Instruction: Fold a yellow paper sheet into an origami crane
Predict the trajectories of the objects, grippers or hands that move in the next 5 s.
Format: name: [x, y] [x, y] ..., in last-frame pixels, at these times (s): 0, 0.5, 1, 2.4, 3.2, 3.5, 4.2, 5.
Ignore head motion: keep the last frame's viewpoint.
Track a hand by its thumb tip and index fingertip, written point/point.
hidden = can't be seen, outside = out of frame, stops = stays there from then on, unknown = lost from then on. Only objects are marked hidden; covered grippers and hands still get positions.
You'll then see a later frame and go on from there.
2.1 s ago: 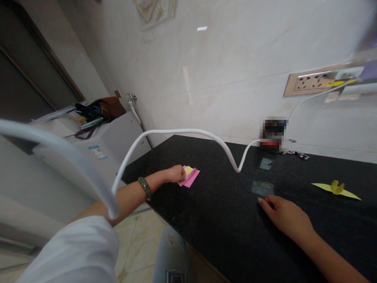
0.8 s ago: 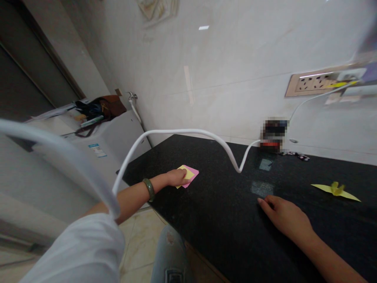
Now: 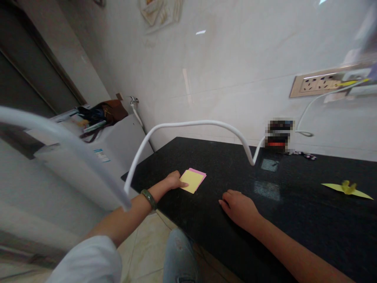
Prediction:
yellow paper sheet: [191, 181] [187, 173] [186, 179] [288, 188] [274, 190] [282, 198] stops
left hand: [188, 185]/[181, 179] [184, 175]/[180, 180] [182, 176]/[178, 176] [266, 178]/[264, 182] [262, 176]/[275, 176] [269, 182]/[287, 189] [278, 192]/[283, 191] [277, 192]/[285, 194]
right hand: [222, 201]/[226, 205] [242, 202]/[246, 208] [245, 201]/[249, 208] [297, 194]/[297, 195] [299, 212]/[291, 207] [300, 206]/[299, 208] [301, 200]/[295, 203] [304, 198]/[305, 212]

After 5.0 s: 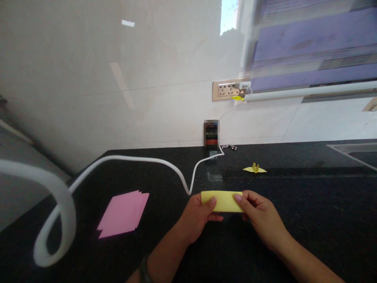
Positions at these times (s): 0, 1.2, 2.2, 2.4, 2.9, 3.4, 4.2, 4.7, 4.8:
yellow paper sheet: [222, 201] [223, 202] [224, 206] [224, 206] [224, 211] stops
left hand: [217, 199]/[223, 196] [217, 199]/[224, 197] [220, 203]/[221, 196] [219, 203]/[221, 197] [221, 205]/[222, 200] [224, 208]/[224, 201] [219, 203]/[222, 197] [221, 206]/[225, 201] [221, 206]/[224, 201]

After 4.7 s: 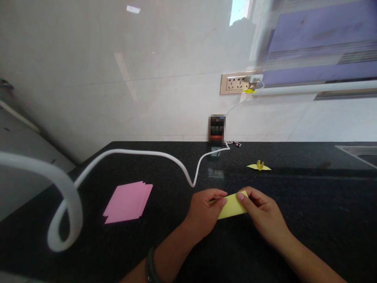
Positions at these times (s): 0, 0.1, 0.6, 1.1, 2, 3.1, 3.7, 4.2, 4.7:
yellow paper sheet: [230, 205] [230, 205] [230, 205] [230, 205] [230, 206] [232, 212] [232, 204] [229, 200] [226, 198]
left hand: [225, 200]/[229, 195] [225, 200]/[228, 196] [225, 200]/[229, 199] [225, 200]/[228, 198] [225, 200]/[229, 195] [226, 204]/[230, 208] [226, 199]/[226, 202] [223, 196]/[224, 199] [220, 193]/[220, 196]
right hand: [239, 196]/[238, 204] [239, 195]/[239, 205] [239, 195]/[239, 205] [239, 195]/[239, 204] [239, 195]/[238, 204] [237, 198]/[236, 204] [230, 204]/[228, 199] [231, 202]/[230, 204] [233, 200]/[232, 206]

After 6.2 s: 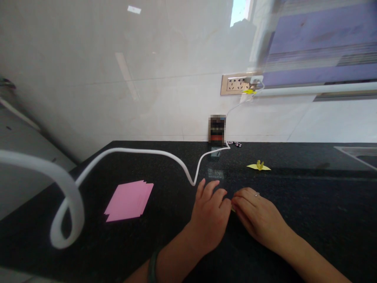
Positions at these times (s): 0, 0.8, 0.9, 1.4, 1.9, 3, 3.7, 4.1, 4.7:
yellow paper sheet: [232, 208] [230, 200] [234, 197] [230, 211] [219, 192] [217, 196] [230, 199] stops
left hand: [228, 205]/[231, 206] [219, 197]/[222, 199] [214, 191]/[219, 192] [224, 204]/[227, 208] [210, 188]/[213, 194] [211, 183]/[214, 187] [229, 203]/[228, 207] stops
right hand: [238, 207]/[232, 207] [242, 201]/[238, 203] [245, 198]/[242, 199] [236, 209]/[232, 209] [250, 190]/[247, 187] [236, 196]/[234, 203] [235, 197]/[231, 200] [236, 196]/[234, 202] [237, 194]/[234, 200]

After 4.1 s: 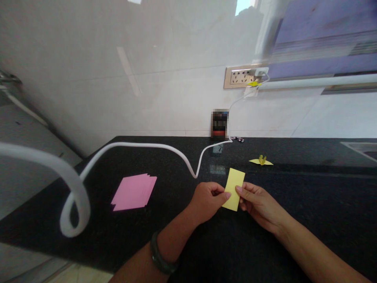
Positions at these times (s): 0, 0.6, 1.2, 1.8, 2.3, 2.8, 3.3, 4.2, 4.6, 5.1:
yellow paper sheet: [233, 189] [233, 191] [231, 200] [225, 201] [221, 194] [225, 190] [226, 193] [227, 196] stops
left hand: [230, 193]/[229, 198] [229, 192]/[229, 197] [228, 193]/[229, 198] [225, 186]/[230, 189] [223, 183]/[228, 183] [227, 186]/[230, 185] [230, 190]/[232, 193] [228, 190]/[230, 191] [228, 190]/[230, 194] [230, 191]/[230, 196]
right hand: [237, 189]/[235, 194] [237, 187]/[235, 193] [242, 182]/[239, 191] [237, 193]/[232, 192] [235, 208]/[226, 205] [235, 192]/[235, 199] [234, 192]/[238, 198] [236, 192]/[233, 193] stops

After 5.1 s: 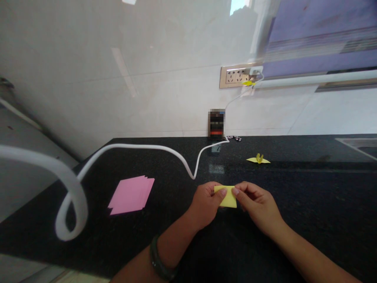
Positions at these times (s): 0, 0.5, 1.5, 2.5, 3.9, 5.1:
yellow paper sheet: [226, 197] [227, 199] [229, 204] [225, 207] [226, 205] [236, 207]
left hand: [227, 191]/[228, 195] [229, 193]/[230, 198] [227, 195]/[229, 200] [226, 196]/[228, 200] [227, 194]/[229, 199] [232, 198]/[233, 201]
right hand: [234, 190]/[233, 195] [236, 190]/[235, 196] [232, 196]/[234, 203] [230, 200]/[232, 209] [229, 197]/[229, 205] [235, 191]/[234, 198]

